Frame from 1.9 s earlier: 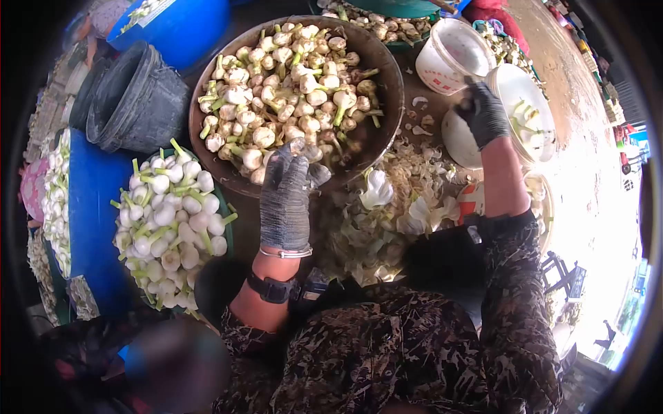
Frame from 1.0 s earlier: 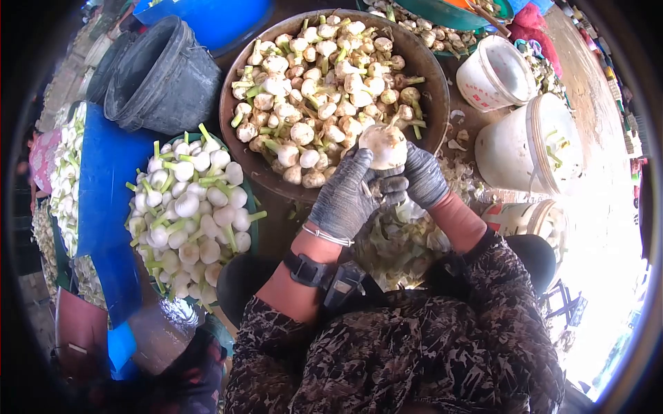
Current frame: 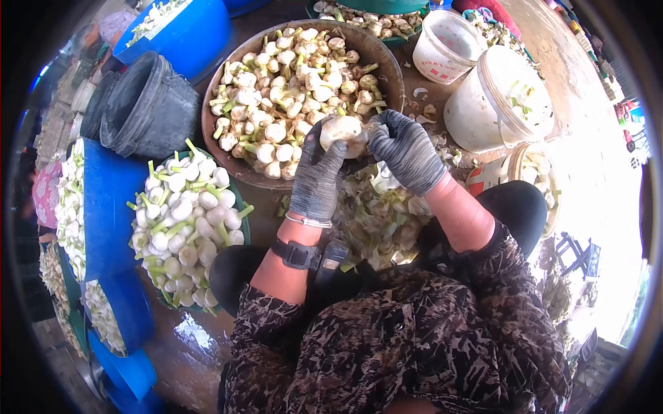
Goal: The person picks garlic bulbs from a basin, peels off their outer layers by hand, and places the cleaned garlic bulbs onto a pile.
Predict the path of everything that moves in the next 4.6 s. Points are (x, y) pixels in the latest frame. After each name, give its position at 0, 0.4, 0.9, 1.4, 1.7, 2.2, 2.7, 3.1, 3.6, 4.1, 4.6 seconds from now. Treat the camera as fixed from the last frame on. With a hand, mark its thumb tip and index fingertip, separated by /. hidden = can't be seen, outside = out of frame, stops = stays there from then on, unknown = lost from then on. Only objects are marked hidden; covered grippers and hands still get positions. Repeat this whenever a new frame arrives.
garlic bulb with green stem: (343, 136) (356, 139) (367, 146) (370, 152) (375, 171) (364, 152) (376, 173) (376, 168) (511, 68) hidden hidden
left hand: (345, 141)/(336, 117) (332, 133)/(350, 121) (377, 157)/(367, 129) (383, 172)/(372, 130) (388, 196)/(381, 142) (381, 173)/(371, 137) (390, 195)/(381, 146) (388, 186)/(375, 141) (364, 154)/(352, 127) (330, 133)/(334, 123) (294, 134)/(285, 125)
right hand: (371, 128)/(375, 132) (437, 105)/(439, 96) (393, 149)/(394, 139) (395, 149)/(398, 140) (395, 154)/(397, 152) (382, 166)/(391, 155) (412, 139)/(406, 145) (419, 171)/(417, 166) (497, 60)/(479, 62) (303, 81)/(314, 59) (312, 113)/(314, 88)

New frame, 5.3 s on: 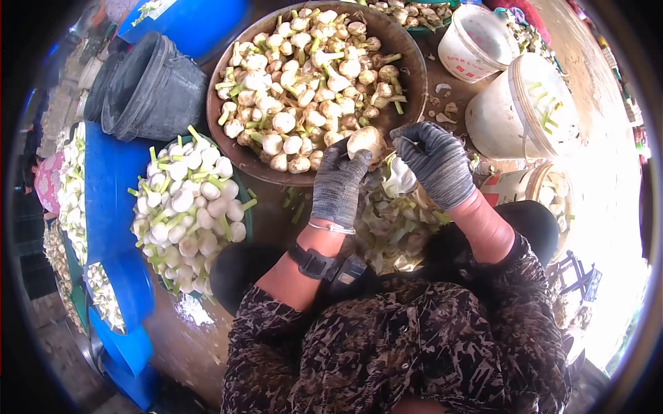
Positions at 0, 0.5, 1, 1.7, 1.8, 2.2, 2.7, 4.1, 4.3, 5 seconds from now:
garlic bulb with green stem: (364, 143) (378, 136) (374, 141) (373, 178) (379, 190) (375, 187) (365, 161) hidden hidden hidden
left hand: (366, 149)/(361, 136) (383, 147)/(377, 132) (364, 147)/(365, 128) (385, 196)/(377, 150) (389, 211)/(383, 155) (389, 209)/(386, 161) (376, 180)/(376, 140) (364, 161)/(375, 154) (343, 143)/(350, 133) (368, 156)/(361, 141)
right hand: (399, 141)/(401, 133) (408, 137)/(414, 133) (439, 108)/(441, 107) (397, 171)/(401, 161) (399, 170)/(400, 165) (397, 185)/(404, 178) (426, 156)/(427, 152) (323, 104)/(331, 92) (326, 98)/(331, 95) (391, 155)/(392, 143)

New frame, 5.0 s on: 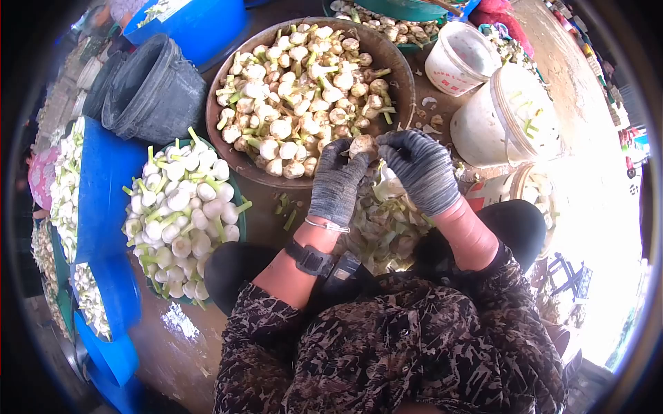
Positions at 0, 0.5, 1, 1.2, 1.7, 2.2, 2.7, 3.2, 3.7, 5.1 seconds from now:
garlic bulb with green stem: (363, 147) (369, 153) (362, 154) (360, 158) (373, 174) (381, 184) (384, 188) (391, 200) (400, 183) hidden
left hand: (364, 151)/(358, 139) (374, 158)/(365, 143) (360, 161)/(360, 139) (347, 154)/(362, 136) (383, 182)/(380, 153) (388, 194)/(390, 174) (395, 198)/(393, 173) (406, 215)/(397, 187) (405, 197)/(401, 167) (362, 162)/(365, 147)
right hand: (385, 148)/(386, 138) (390, 154)/(396, 151) (416, 130)/(415, 129) (421, 140)/(420, 131) (394, 170)/(399, 165) (401, 182)/(405, 175) (400, 180)/(405, 175) (401, 200)/(408, 190) (414, 180)/(413, 175) (349, 122)/(353, 108)

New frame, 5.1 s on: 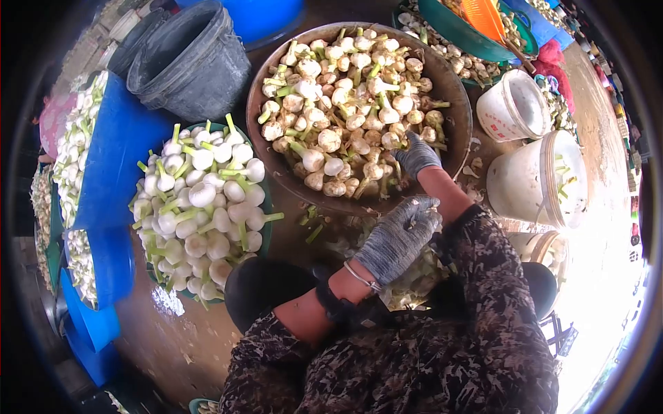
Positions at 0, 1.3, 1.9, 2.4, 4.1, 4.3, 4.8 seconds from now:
garlic bulb with green stem: hidden (428, 205) (430, 214) (441, 226) (589, 252) hidden hidden
left hand: (431, 220)/(435, 202) (429, 214)/(424, 191) (431, 224)/(430, 197) (445, 231)/(448, 205) (453, 235)/(454, 217) (457, 245)/(465, 240) (431, 219)/(439, 219)
right hand: (401, 151)/(407, 136) (450, 212)/(453, 209) (456, 203)/(459, 203) (463, 237)/(470, 229) (580, 248)/(581, 247) (565, 224)/(568, 213) (361, 172)/(373, 181)

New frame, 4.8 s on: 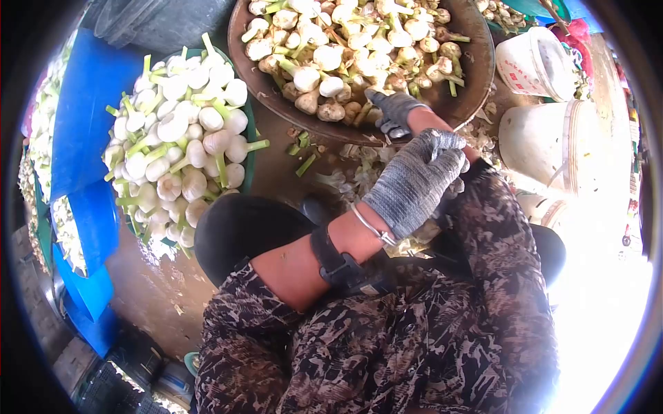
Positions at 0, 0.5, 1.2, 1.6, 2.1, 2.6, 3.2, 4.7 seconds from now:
garlic bulb with green stem: hidden hidden (466, 147) (482, 168) (478, 177) (471, 197) (456, 166) hidden
left hand: (460, 158)/(466, 159) (396, 97)/(385, 82) (468, 152)/(456, 129) (482, 181)/(486, 141) (501, 204)/(484, 143) (466, 217)/(499, 159) (469, 151)/(472, 140) (486, 194)/(488, 163)
right hand: (365, 95)/(378, 107) (392, 96)/(389, 89) (498, 163)/(503, 156) (517, 150)/(517, 148) (500, 188)/(507, 176) (490, 195)/(491, 182) (458, 189)/(453, 183) (527, 87)/(529, 82)

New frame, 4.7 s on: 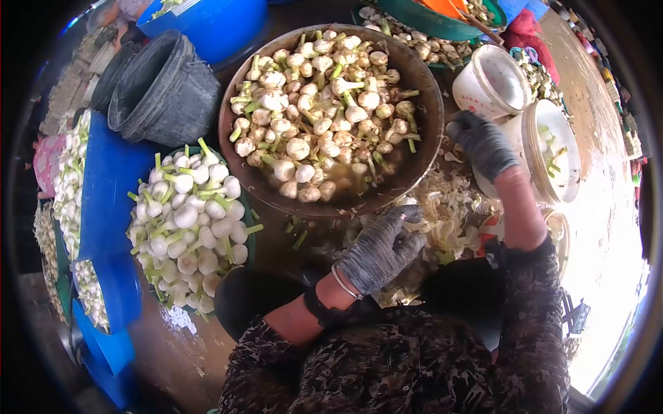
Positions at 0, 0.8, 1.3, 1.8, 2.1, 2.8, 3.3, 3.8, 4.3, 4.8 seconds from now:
garlic bulb with green stem: hidden hidden (386, 198) (375, 198) (376, 192) (378, 197) (382, 207) (388, 226) (403, 231) (397, 234)
left hand: (419, 239)/(420, 213) (357, 184)/(336, 153) (387, 217)/(380, 177) (387, 204)/(371, 180) (386, 201)/(372, 180) (388, 204)/(372, 183) (383, 215)/(379, 186) (407, 241)/(394, 193) (412, 250)/(407, 206) (402, 244)/(400, 192)
right hand: (454, 127)/(459, 119) (370, 166)/(367, 159) (393, 192)/(385, 183) (404, 198)/(408, 194) (407, 193)/(412, 190) (405, 196)/(410, 192) (415, 182)/(418, 181) (414, 229)/(415, 213) (420, 220)/(424, 211) (443, 217)/(438, 197)

